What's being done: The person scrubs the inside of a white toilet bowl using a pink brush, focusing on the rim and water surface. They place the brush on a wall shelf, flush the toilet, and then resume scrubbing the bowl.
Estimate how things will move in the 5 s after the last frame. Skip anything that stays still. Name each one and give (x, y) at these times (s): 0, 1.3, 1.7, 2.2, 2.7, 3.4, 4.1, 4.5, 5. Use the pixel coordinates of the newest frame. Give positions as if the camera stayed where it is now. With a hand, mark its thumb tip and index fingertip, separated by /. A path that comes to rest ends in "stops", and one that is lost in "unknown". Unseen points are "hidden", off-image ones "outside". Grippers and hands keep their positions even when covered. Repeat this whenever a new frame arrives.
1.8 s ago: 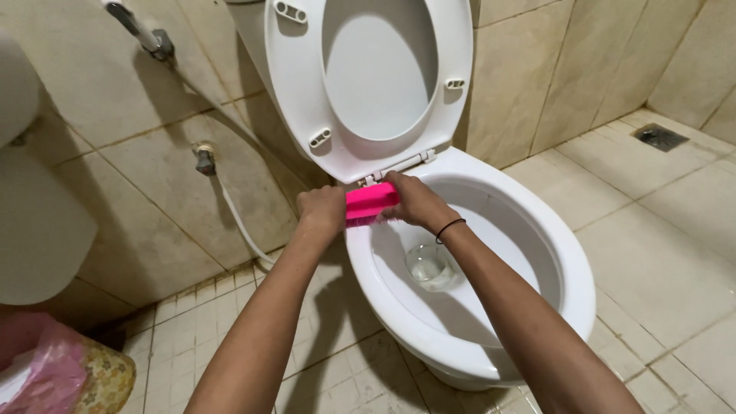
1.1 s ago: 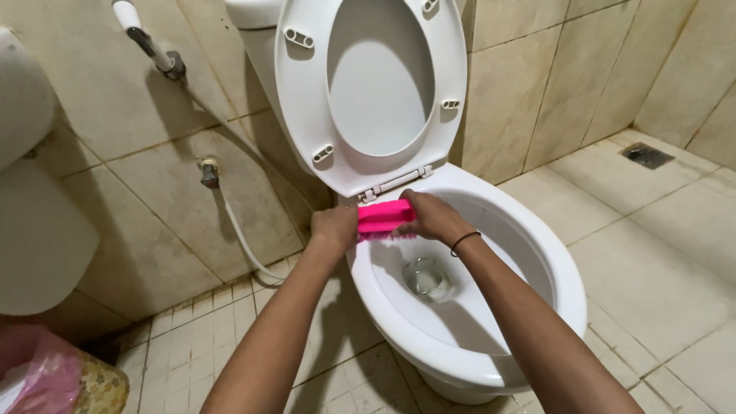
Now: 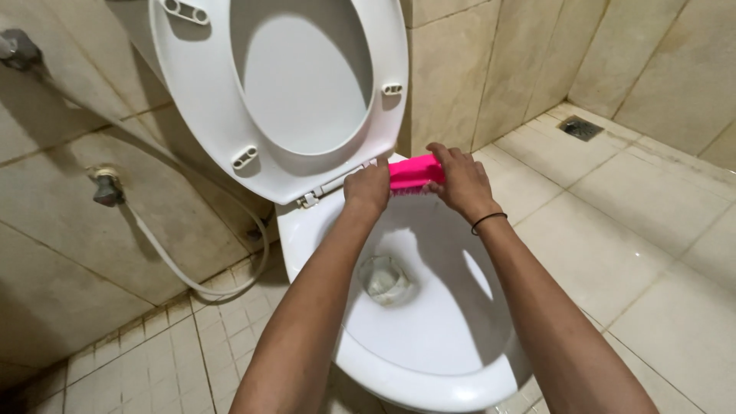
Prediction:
pink scrub brush: (413, 174) (453, 197) (438, 200) (453, 214) (441, 275) (430, 285) (415, 236) (432, 273) (402, 312)
left hand: (380, 187)/(378, 167) (415, 207)/(416, 191) (410, 217)/(407, 199) (424, 226)/(424, 209) (406, 292)/(406, 272) (415, 309)/(401, 287) (406, 251)/(400, 240) (410, 273)/(408, 266) (368, 323)/(368, 300)
right hand: (429, 189)/(429, 148) (473, 216)/(479, 181) (464, 207)/(458, 180) (481, 222)/(477, 198) (461, 287)/(459, 255) (458, 290)/(451, 267) (434, 242)/(436, 235) (456, 266)/(454, 263) (417, 320)/(430, 311)

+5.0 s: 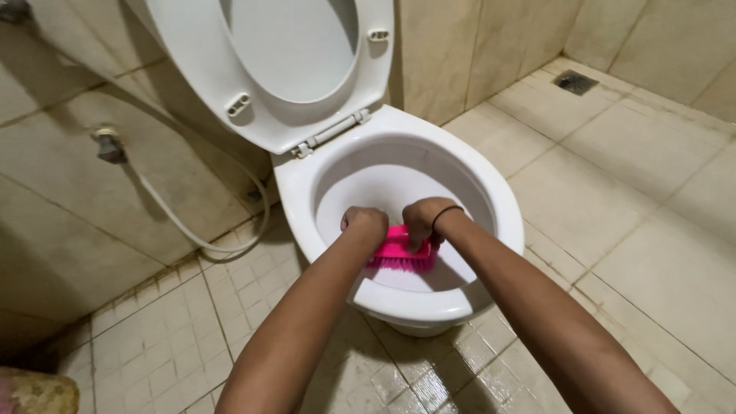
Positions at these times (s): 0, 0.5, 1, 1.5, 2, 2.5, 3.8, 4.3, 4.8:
pink scrub brush: (399, 247) (409, 234) (417, 237) (418, 236) (436, 232) (436, 218) (438, 216) (440, 226) (438, 233)
left hand: (368, 259)/(368, 241) (399, 252)/(387, 232) (404, 259)/(393, 233) (408, 256)/(394, 235) (422, 248)/(417, 235) (431, 234)/(416, 209) (420, 235)/(415, 222) (425, 244)/(415, 226) (421, 254)/(414, 229)
right hand: (412, 252)/(425, 245) (430, 232)/(426, 220) (437, 239)/(441, 223) (438, 235)/(439, 217) (444, 252)/(456, 230) (446, 220)/(445, 196) (449, 223)/(449, 197) (451, 238)/(454, 210) (455, 250)/(454, 221)

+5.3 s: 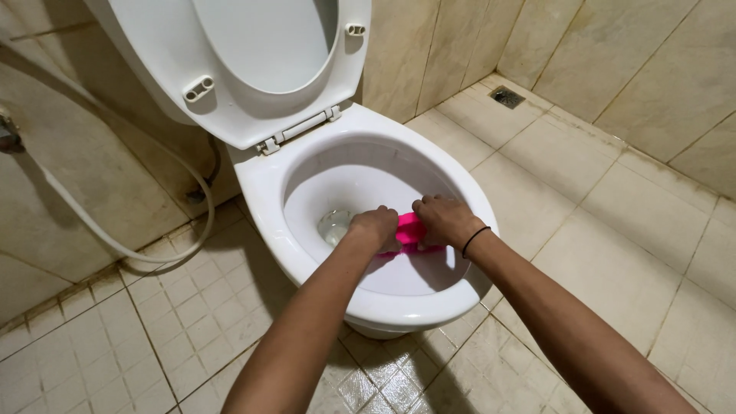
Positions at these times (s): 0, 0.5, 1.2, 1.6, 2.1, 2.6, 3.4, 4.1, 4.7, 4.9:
pink scrub brush: (408, 232) (396, 189) (353, 167) (342, 181) (337, 213) (358, 241) (386, 255) (397, 251) stops
left hand: (396, 253)/(385, 232) (380, 193)/(376, 181) (333, 176)/(329, 165) (323, 189)/(320, 181) (317, 205)/(316, 204) (332, 246)/(333, 237) (367, 283)/(359, 258) (376, 275)/(374, 249) stops
right hand: (418, 253)/(421, 216) (413, 191)/(414, 183) (375, 173)/(370, 154) (364, 185)/(359, 171) (352, 203)/(353, 206) (381, 238)/(381, 237) (409, 254)/(399, 236) (420, 259)/(421, 241) stops

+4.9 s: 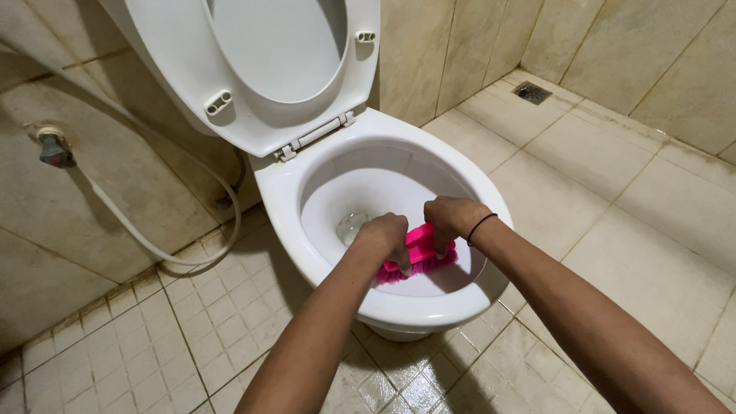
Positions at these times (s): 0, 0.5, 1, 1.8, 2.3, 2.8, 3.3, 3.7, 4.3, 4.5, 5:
pink scrub brush: (417, 250) (419, 247) (418, 246) (417, 247) (416, 245) (418, 245) (419, 245) (419, 244) (422, 244) (419, 245) (418, 235)
left hand: (401, 277)/(394, 252) (403, 274)/(393, 249) (405, 274)/(394, 247) (404, 275)/(395, 247) (404, 274)/(395, 244) (406, 274)/(396, 248) (405, 273)/(396, 247) (406, 273)/(396, 249) (407, 275)/(397, 246) (405, 273)/(395, 244) (396, 263)/(391, 239)

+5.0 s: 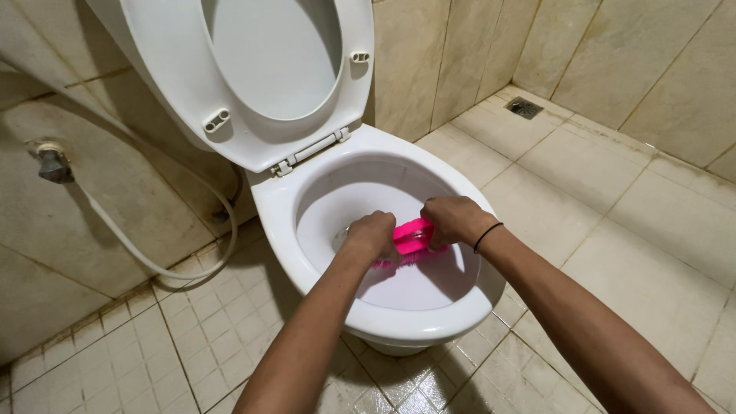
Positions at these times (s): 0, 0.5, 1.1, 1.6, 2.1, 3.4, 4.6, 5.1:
pink scrub brush: (411, 239) (408, 223) (390, 182) (363, 148) (346, 143) (319, 162) (326, 159) (336, 157)
left hand: (390, 267)/(384, 244) (392, 249)/(382, 222) (373, 206)/(366, 179) (340, 172)/(340, 146) (326, 166)/(323, 145) (306, 186)/(297, 163) (308, 184)/(306, 160) (316, 179)/(316, 158)
right hand: (436, 250)/(434, 232) (429, 237)/(428, 212) (414, 197)/(414, 172) (389, 155)/(387, 136) (369, 145)/(365, 125) (346, 167)/(337, 147) (354, 163)/(348, 147) (361, 164)/(357, 146)

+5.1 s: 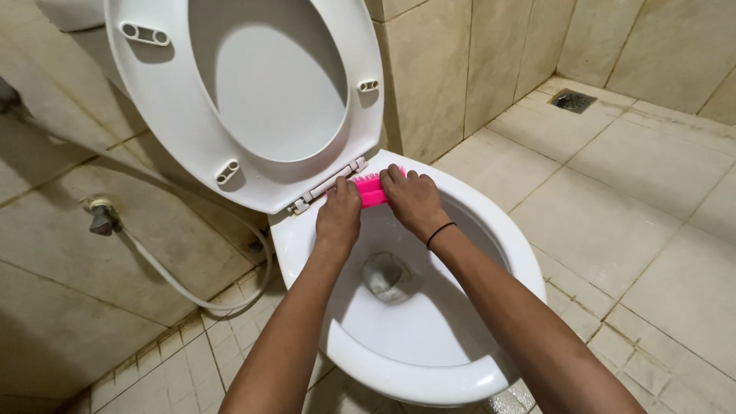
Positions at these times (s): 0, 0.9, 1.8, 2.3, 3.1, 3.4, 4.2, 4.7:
pink scrub brush: (369, 189) (383, 187) (384, 183) (385, 182) (386, 186) (370, 184) (308, 190) (349, 184)
left hand: (349, 212)/(349, 191) (361, 201)/(358, 179) (361, 199)/(361, 180) (360, 200)/(361, 180) (362, 202)/(362, 183) (343, 208)/(342, 178) (287, 206)/(283, 186) (287, 187)/(271, 149)
right hand: (394, 194)/(390, 176) (404, 200)/(405, 179) (403, 201)/(405, 174) (403, 199)/(405, 174) (411, 194)/(409, 180) (398, 194)/(394, 175) (344, 196)/(332, 170) (382, 195)/(378, 168)

